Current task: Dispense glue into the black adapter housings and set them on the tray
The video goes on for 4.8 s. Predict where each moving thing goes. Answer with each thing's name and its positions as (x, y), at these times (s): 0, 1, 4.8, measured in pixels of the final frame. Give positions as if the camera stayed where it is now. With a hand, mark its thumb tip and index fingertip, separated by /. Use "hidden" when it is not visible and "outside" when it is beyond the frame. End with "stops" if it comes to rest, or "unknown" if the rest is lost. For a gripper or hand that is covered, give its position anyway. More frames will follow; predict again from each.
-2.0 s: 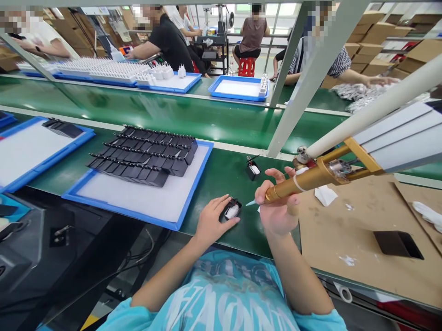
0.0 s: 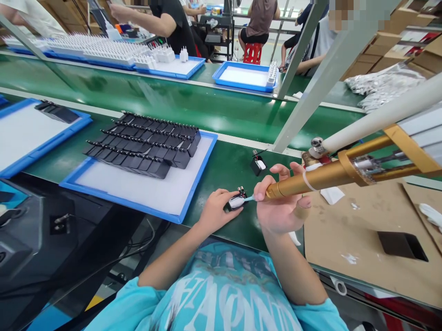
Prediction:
black adapter housing: (235, 202) (240, 202) (183, 169)
gold glue dispenser gun: (342, 171) (356, 174) (371, 173)
left hand: (240, 208)/(240, 193) (240, 200)/(244, 189) (253, 183)/(249, 167)
right hand: (309, 196)/(293, 166) (323, 194)/(310, 175) (343, 200)/(330, 180)

